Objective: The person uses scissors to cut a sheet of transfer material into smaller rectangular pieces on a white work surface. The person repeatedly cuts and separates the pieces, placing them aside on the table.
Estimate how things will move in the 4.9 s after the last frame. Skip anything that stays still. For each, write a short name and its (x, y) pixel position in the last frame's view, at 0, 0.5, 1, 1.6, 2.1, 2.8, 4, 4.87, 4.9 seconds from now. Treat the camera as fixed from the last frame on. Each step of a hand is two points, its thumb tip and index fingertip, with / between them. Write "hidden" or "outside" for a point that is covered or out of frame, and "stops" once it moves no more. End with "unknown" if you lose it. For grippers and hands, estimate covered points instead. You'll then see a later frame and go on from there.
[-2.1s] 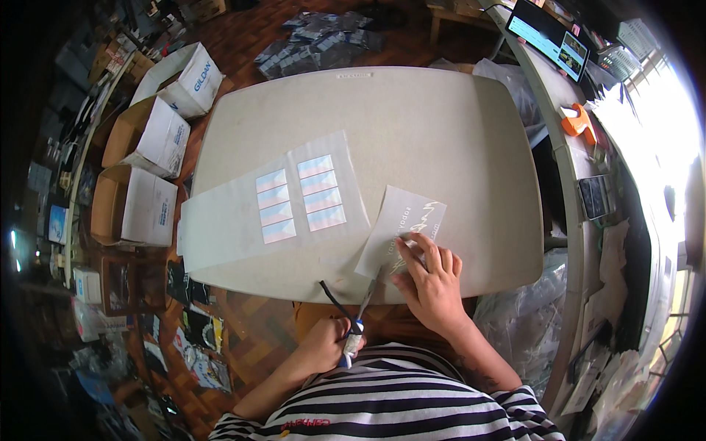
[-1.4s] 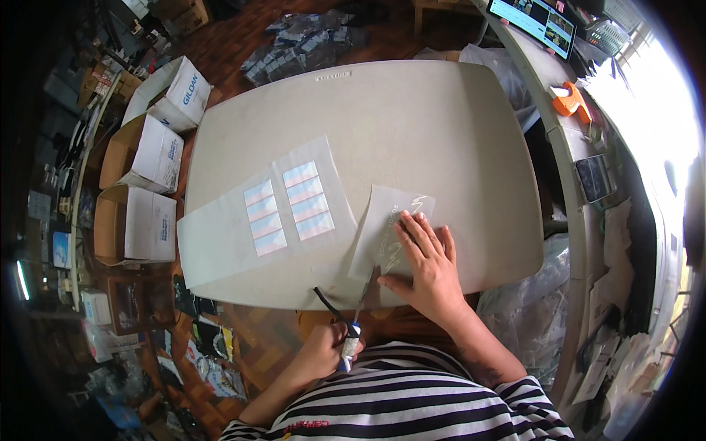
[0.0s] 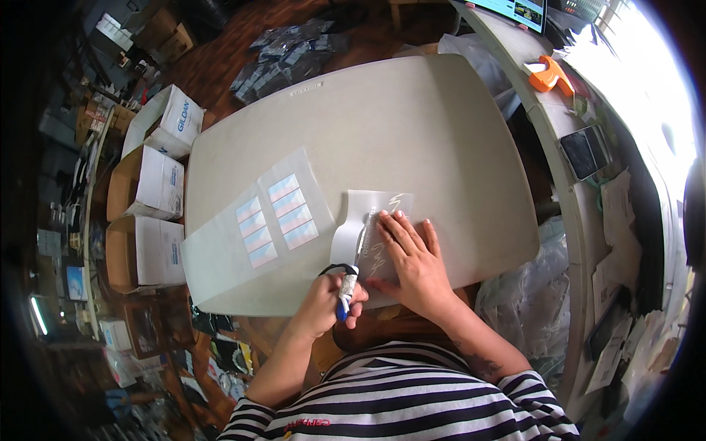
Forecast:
blue-handled scissors: (351, 276) (340, 243) (336, 340) (351, 339) (349, 334) (347, 335) (321, 213) (319, 317) (307, 315)
small transfer piece with gold script: (386, 234) (395, 243) (396, 267) (395, 268) (393, 267) (392, 270) (583, 251) hidden hidden
left hand: (362, 291)/(361, 298) (355, 267)/(357, 274) (346, 357)/(336, 364) (356, 354)/(356, 361) (356, 345)/(355, 355) (352, 341)/(352, 359) (327, 220)/(319, 221) (330, 316)/(314, 288) (313, 308)/(294, 283)
right hand: (377, 279)/(384, 226) (382, 285)/(396, 239) (380, 308)/(377, 272) (401, 295)/(385, 276) (409, 295)/(382, 281) (376, 316)/(365, 284) (600, 281)/(604, 264) (373, 242)/(374, 194) (361, 239)/(364, 189)

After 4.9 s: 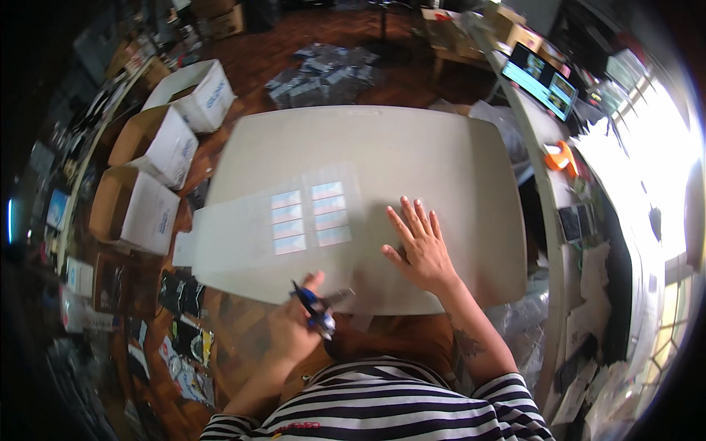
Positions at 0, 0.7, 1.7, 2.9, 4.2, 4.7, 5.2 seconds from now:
blue-handled scissors: (319, 310) (187, 244) (229, 203) (308, 196) (284, 271) (326, 346) (354, 327)
transfer sheet with eight flag prints: (282, 222) (282, 222) (636, 368) hidden hidden hidden hidden
long transfer sheet with flag prints: hidden hidden hidden hidden (411, 172) (313, 230) (313, 233)
left hand: (325, 305)/(316, 277) (198, 249)/(188, 250) (242, 192)/(241, 192) (330, 203)/(321, 204) (292, 279)/(300, 275) (331, 361)/(318, 361) (362, 339)/(353, 345)
right hand: (384, 253)/(396, 213) (377, 331)/(366, 316) unknown

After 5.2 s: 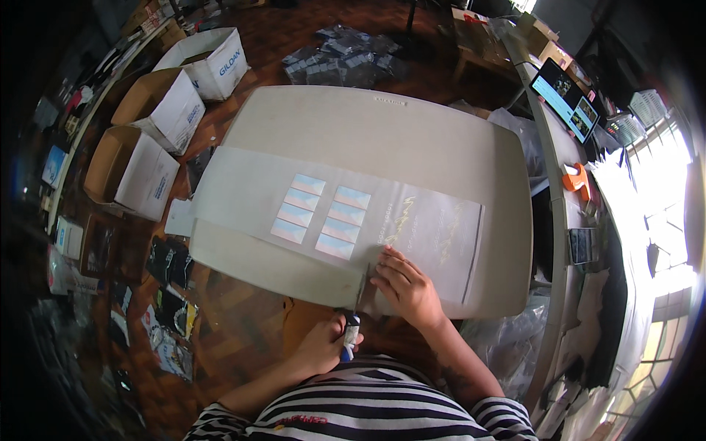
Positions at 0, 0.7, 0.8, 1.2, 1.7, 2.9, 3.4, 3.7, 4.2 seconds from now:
blue-handled scissors: (353, 321) (351, 321) (351, 321) (350, 324) (348, 308) (364, 242) (371, 241) (318, 326) (337, 327)
long transfer sheet with flag prints: (325, 218) (331, 222) (331, 222) (331, 221) (331, 222) (322, 208) (292, 160) stops
transfer piece with gold Mabuhay lettering: hidden hidden hidden hidden hidden hidden (434, 237) (409, 251) (407, 242)
left hand: (360, 335)/(349, 340) (360, 340)/(356, 334) (360, 340)/(357, 335) (359, 338)/(357, 341) (360, 323)/(354, 334) (375, 252)/(370, 263) (378, 254)/(376, 264) (324, 343)/(320, 344) (342, 340)/(338, 344)
right hand: (377, 281)/(382, 269) (377, 282)/(382, 273) (376, 282)/(382, 273) (374, 290)/(379, 273) (372, 305)/(372, 278) (370, 304)/(371, 277) (398, 309)/(401, 292) (405, 294)/(412, 270) (406, 287)/(410, 263)

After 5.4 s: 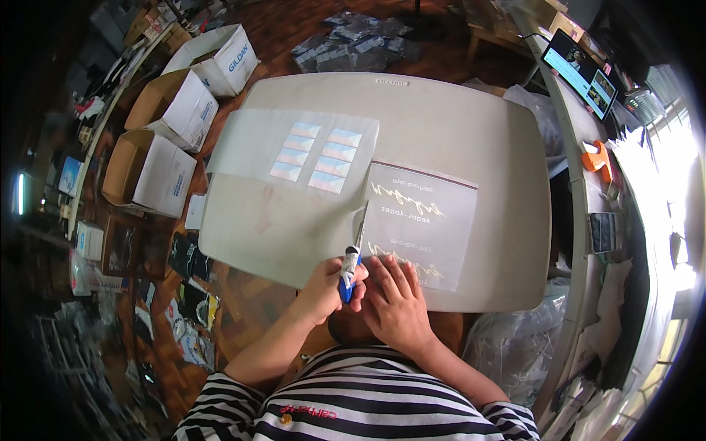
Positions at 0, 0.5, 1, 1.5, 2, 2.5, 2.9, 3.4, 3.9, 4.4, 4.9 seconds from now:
blue-handled scissors: (353, 254) (354, 229) (347, 219) (336, 324) (349, 322) (349, 320) (347, 302) (353, 274) (361, 207) (319, 329) (340, 325)
transfer piece with gold Mabuhay lettering: (419, 226) (417, 226) (416, 225) (418, 225) (411, 224) (410, 225) (413, 227) (416, 227) (417, 228) (413, 245) (401, 235)
film strip with dark line: hidden hidden hidden hidden hidden hidden hidden (356, 217) (339, 168) (292, 168) (292, 168)
thin curled film strip: (349, 220) (349, 220) (341, 181) (358, 267) (367, 273) (369, 278) (360, 277) (359, 269) (323, 190) (258, 221) (258, 221)
left hand: (365, 270)/(365, 277) (366, 246)/(363, 257) (358, 236)/(353, 247) (341, 333)/(333, 342) (356, 336)/(350, 337) (354, 332)/(351, 338) (357, 312)/(352, 323) (364, 285)/(360, 297) (371, 225)/(370, 229) (325, 343)/(317, 342) (345, 340)/(341, 342)
right hand: (366, 308)/(366, 278) (369, 306)/(365, 277) (382, 306)/(380, 281) (382, 305)/(390, 265) (378, 310)/(385, 268) (370, 309)/(375, 272) (370, 309)/(372, 274) (371, 309)/(373, 276) (373, 310)/(376, 280) (404, 290)/(404, 263) (393, 280)/(394, 252)

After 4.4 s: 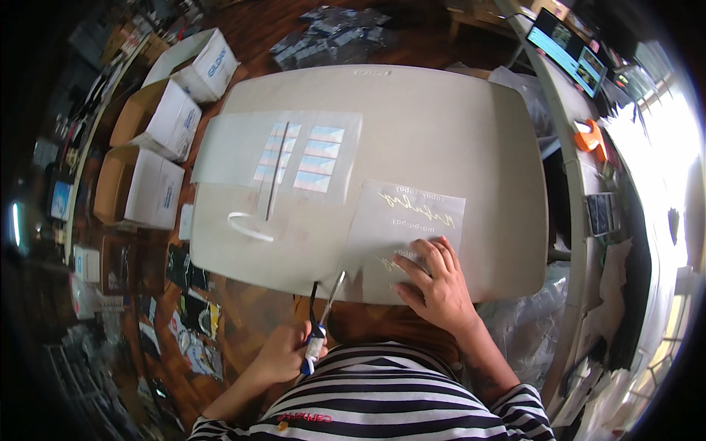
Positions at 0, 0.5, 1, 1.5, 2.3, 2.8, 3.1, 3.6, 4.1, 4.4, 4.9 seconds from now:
blue-handled scissors: (319, 332) (340, 326) (347, 318) (343, 323) (347, 258) (349, 243) (352, 240) (334, 217) (322, 337) (342, 330) (359, 323)
transfer piece with gold Mabuhay lettering: (406, 240) (394, 230) (395, 227) (395, 228) (402, 229) (404, 230) (406, 228) (401, 225) (389, 228) (383, 230) (384, 230)
wide translucent film strip: hidden hidden hidden hidden (332, 214) (332, 214) (332, 214) (314, 171) (299, 172) stops
left hand: (326, 346)/(318, 345) (346, 341)/(342, 344) (353, 332)/(351, 330) (350, 336)/(349, 339) (361, 273)/(360, 278) (360, 251)/(363, 261) (362, 248)/(368, 255) (348, 234)/(351, 240) (328, 351)/(322, 352) (350, 348)/(345, 346) (364, 338)/(363, 336)
right hand: (400, 287)/(399, 259) (389, 278)/(388, 249) (395, 276)/(384, 251) (377, 300)/(368, 271) (369, 307)/(370, 290) (369, 308)/(368, 285) (369, 309)/(367, 287) (379, 305)/(372, 281) (395, 287)/(390, 267) (403, 275)/(394, 265) (406, 278)/(386, 265)

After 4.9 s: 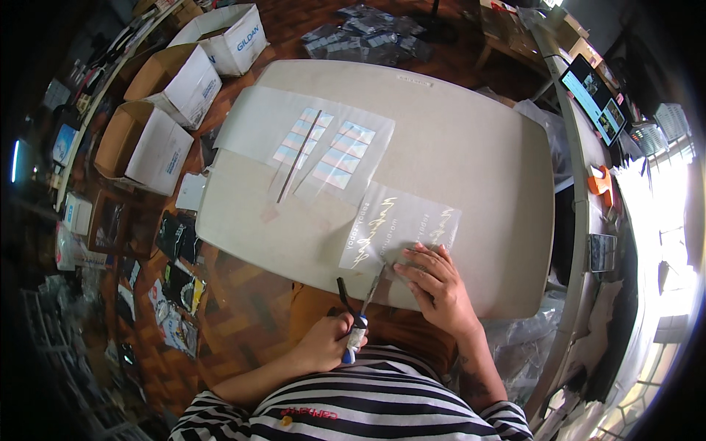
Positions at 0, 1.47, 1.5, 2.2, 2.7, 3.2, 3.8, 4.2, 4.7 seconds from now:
blue-handled scissors: (360, 322) (365, 303) (366, 301) (380, 266) (387, 281) (305, 295) (340, 325) stops
transfer piece with gold Mabuhay lettering: (402, 234) (404, 233) (404, 233) (409, 234) (461, 245) (472, 253) stops
narrow transfer piece with gold Mabuhay lettering: hidden hidden hidden hidden (390, 176) (399, 181) (398, 266) stops
left hand: (363, 338)/(360, 335) (366, 318)/(363, 326) (367, 316)/(365, 325) (390, 283)/(384, 292) (394, 298)/(388, 304) (319, 315)/(323, 315) (347, 340)/(335, 346) (349, 341)/(336, 333) (346, 334)/(342, 335)
right hand: (416, 284)/(400, 268) (390, 311)/(386, 277) (390, 311)/(386, 276) (394, 314)/(390, 286) (430, 285)/(436, 274) (383, 217)/(396, 209) (386, 279)/(383, 267) (385, 279)/(380, 265) (376, 288)/(373, 268)

